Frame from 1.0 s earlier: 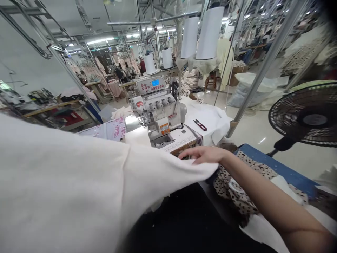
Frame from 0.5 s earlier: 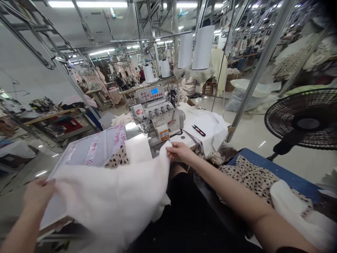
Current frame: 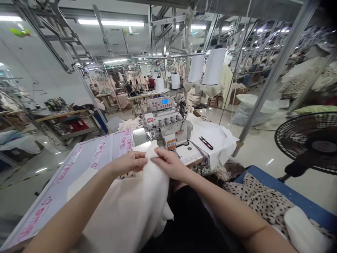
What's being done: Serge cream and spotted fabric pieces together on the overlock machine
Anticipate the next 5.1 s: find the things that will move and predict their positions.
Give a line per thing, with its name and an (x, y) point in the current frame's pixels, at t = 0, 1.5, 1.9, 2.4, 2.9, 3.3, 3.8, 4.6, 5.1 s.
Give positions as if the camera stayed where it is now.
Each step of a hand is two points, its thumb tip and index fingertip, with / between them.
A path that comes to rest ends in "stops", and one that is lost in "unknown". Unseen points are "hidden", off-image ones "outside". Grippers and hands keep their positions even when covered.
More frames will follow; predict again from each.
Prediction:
cream fleece fabric piece: (132, 207) (140, 179) (138, 183) (141, 182) (144, 179) (146, 177) (148, 174) (150, 174) (147, 177)
spotted fabric piece with cream panel and white ring: (126, 175) (126, 175) (126, 175) (126, 175) (126, 175) (126, 175) (126, 175) (137, 166) (131, 162)
left hand: (148, 160)/(150, 162) (142, 143)/(138, 146) (146, 142)/(140, 147) (150, 143)/(144, 147) (149, 146)/(145, 148) (150, 144)/(148, 146) (150, 141)/(148, 143) (149, 143)/(145, 146) (146, 138)/(144, 142)
right hand: (152, 160)/(158, 162) (158, 210)/(164, 208) (146, 174)/(147, 168) (155, 174)/(162, 177) (155, 180)/(166, 182) (159, 176)/(169, 178) (159, 170)/(170, 171) (166, 172)/(176, 175) (163, 165)/(170, 169)

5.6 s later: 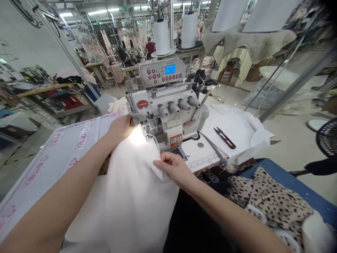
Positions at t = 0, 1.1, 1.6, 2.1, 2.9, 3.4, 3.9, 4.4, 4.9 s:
cream fleece fabric piece: (132, 197) (119, 191) (115, 183) (111, 183) (115, 165) (124, 168) (94, 199) (122, 207) (128, 199)
spotted fabric piece with cream panel and white ring: (105, 166) (83, 157) (82, 140) (55, 222) (96, 233) (102, 228) outside hidden hidden
right hand: (155, 161)/(164, 167) (163, 200)/(175, 205) (159, 176)/(175, 182) (147, 178)/(152, 179) (151, 213)/(161, 173) (149, 248)/(146, 227) outside/(144, 252) outside (155, 250)/outside

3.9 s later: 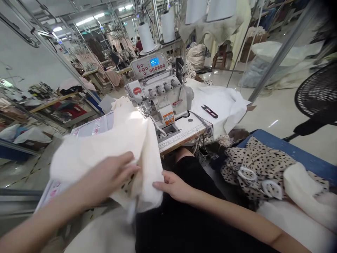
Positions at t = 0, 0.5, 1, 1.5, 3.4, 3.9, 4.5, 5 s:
cream fleece fabric piece: (116, 148) (133, 149) (136, 146) (136, 146) (128, 148) (137, 144) (139, 145) (134, 141)
right hand: (155, 184)/(151, 179) (150, 177)/(153, 176) (157, 173)/(161, 180) (163, 171)/(165, 180) (169, 157)/(166, 160) (164, 153)/(164, 155) (166, 150)/(166, 152) (164, 141)/(162, 144)

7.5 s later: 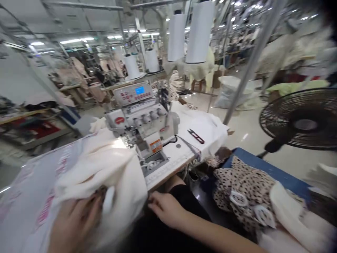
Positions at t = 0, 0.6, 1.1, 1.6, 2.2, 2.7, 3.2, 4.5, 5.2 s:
cream fleece fabric piece: (105, 172) (97, 177) (108, 177) (113, 175) (109, 176) (110, 172) (110, 180) (114, 181) (102, 202)
spotted fabric piece with cream panel and white ring: (100, 195) hidden hidden hidden hidden hidden hidden (78, 223) outside
left hand: (97, 202)/(99, 195) (112, 191)/(97, 205) (128, 160)/(131, 153) (130, 161)/(134, 157) (132, 157)/(133, 156) (112, 190)/(116, 184) (138, 216)/(140, 202) (114, 150)/(114, 144) outside/(6, 197)
right hand: (150, 206)/(147, 203) (130, 175)/(124, 165) (138, 167)/(135, 161) (136, 173)/(145, 176) (137, 164)/(142, 169) (139, 184)/(142, 180) (143, 180)/(144, 190) (138, 169)/(149, 173) (138, 213)/(131, 206)

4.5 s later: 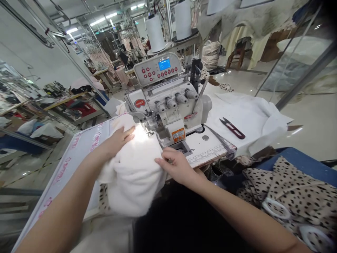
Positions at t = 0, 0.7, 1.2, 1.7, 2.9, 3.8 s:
cream fleece fabric piece: (134, 165) (123, 186) (129, 191) (121, 196) (132, 213) (134, 207)
spotted fabric piece with cream panel and white ring: (104, 198) (103, 242) outside (92, 232) outside outside
left hand: (135, 134)/(135, 128) (46, 166)/(53, 165) (112, 228)/(120, 220) outside/(122, 242) outside outside
right hand: (158, 159)/(170, 165) (157, 208)/(150, 196) (166, 218)/(169, 182) unknown

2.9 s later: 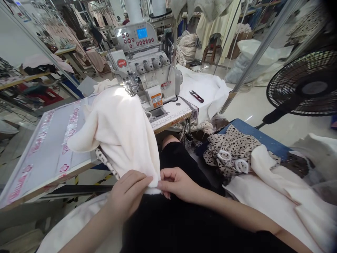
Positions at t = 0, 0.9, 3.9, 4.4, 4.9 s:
cream fleece fabric piece: (121, 130) (122, 129) (119, 110) (112, 125) (114, 122)
spotted fabric piece with cream panel and white ring: (107, 164) (108, 162) (105, 121) (90, 123) (74, 126)
right hand: (155, 186)/(161, 189) (156, 173)/(161, 186) (155, 146)/(153, 149) (152, 147)/(155, 150) (155, 138)/(154, 144)

